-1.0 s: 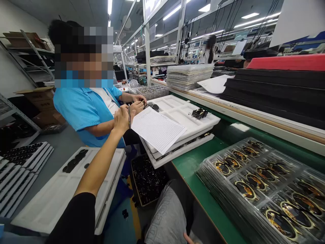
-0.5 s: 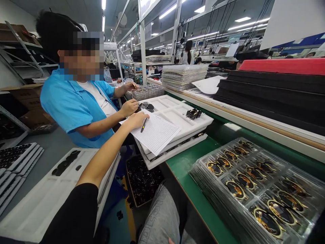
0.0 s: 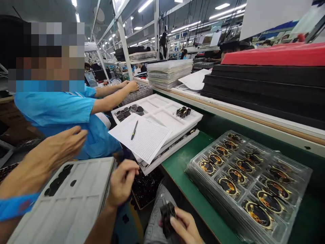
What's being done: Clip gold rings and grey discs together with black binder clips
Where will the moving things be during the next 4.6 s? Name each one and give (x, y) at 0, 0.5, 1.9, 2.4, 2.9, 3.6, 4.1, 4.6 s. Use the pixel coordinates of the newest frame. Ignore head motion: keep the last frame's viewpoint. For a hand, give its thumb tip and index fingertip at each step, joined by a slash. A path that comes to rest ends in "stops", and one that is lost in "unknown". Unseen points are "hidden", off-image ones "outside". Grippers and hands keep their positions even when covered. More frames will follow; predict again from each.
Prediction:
gold ring: (168, 218) (158, 202) (159, 192) (165, 194) (165, 199) (150, 215) outside outside
black binder clips: (165, 207) (157, 195) (156, 201) (161, 215) hidden hidden hidden hidden
left hand: (134, 165)/(139, 164) (146, 196)/(150, 188) (152, 196)/(155, 203) (161, 216)/(160, 226) (152, 185)/(148, 184) (148, 217)/(149, 209) unknown
right hand: (170, 208)/(164, 207) (160, 205)/(157, 206) (160, 189)/(158, 191) (167, 194)/(165, 193) (167, 198)/(165, 197) (151, 214)/(150, 213) outside outside

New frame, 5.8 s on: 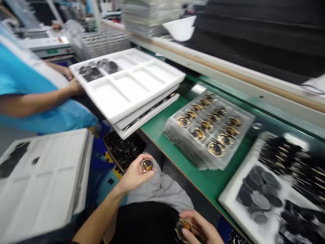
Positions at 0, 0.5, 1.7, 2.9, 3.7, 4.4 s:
gold ring: (147, 165) (228, 98) hidden hidden hidden hidden
gold ring: (184, 228) (259, 116) hidden hidden hidden hidden
black binder clip: (111, 181) (111, 181) (111, 181) hidden (119, 169) (115, 175)
left hand: (154, 171)/(153, 160) (229, 109)/(232, 96) (136, 156)/(141, 153) (116, 185)/(114, 185) (124, 171)/(124, 167) (119, 178)/(120, 175)
right hand: (184, 231)/(180, 221) (260, 115)/(263, 111) (156, 178)/(154, 166) (139, 185)/(141, 187) (141, 184)/(142, 188) (143, 186)/(143, 188)

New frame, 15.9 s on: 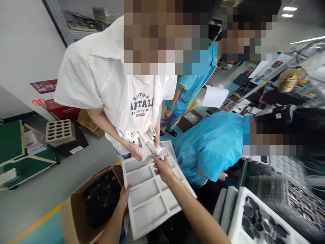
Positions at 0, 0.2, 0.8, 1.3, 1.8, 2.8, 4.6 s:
white foam compartment tray: (154, 190) (153, 181) (152, 175) stops
white power bank: (150, 150) (148, 150) (146, 150) (157, 171) (168, 177) outside outside
coiled white cable: hidden hidden hidden (170, 189) (177, 199) outside outside
left hand: (131, 185)/(130, 184) (132, 175)/(128, 175) (143, 142)/(141, 136) (143, 143)/(141, 137) (153, 143)/(154, 137) outside/(196, 237) outside
right hand: (151, 152)/(155, 157) (147, 151)/(151, 158) (146, 151)/(147, 156) (163, 179)/(164, 187) (175, 189)/(174, 198) outside outside

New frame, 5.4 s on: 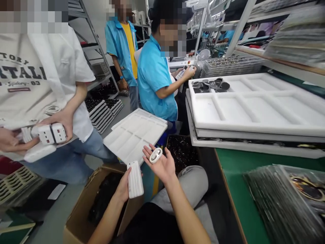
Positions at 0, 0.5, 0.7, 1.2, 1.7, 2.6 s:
white power bank: (135, 180) (165, 188) (179, 192) (172, 196) (145, 188) hidden
coiled white cable: (156, 155) (200, 186) (204, 186) (191, 182) hidden hidden
white power bank: (52, 134) (52, 134) (52, 134) (52, 134) (52, 134) (86, 142)
right hand: (164, 147)/(151, 145) (202, 181)/(200, 179) (209, 186)/(206, 182) (189, 178)/(189, 177) (141, 179)/(147, 177) unknown

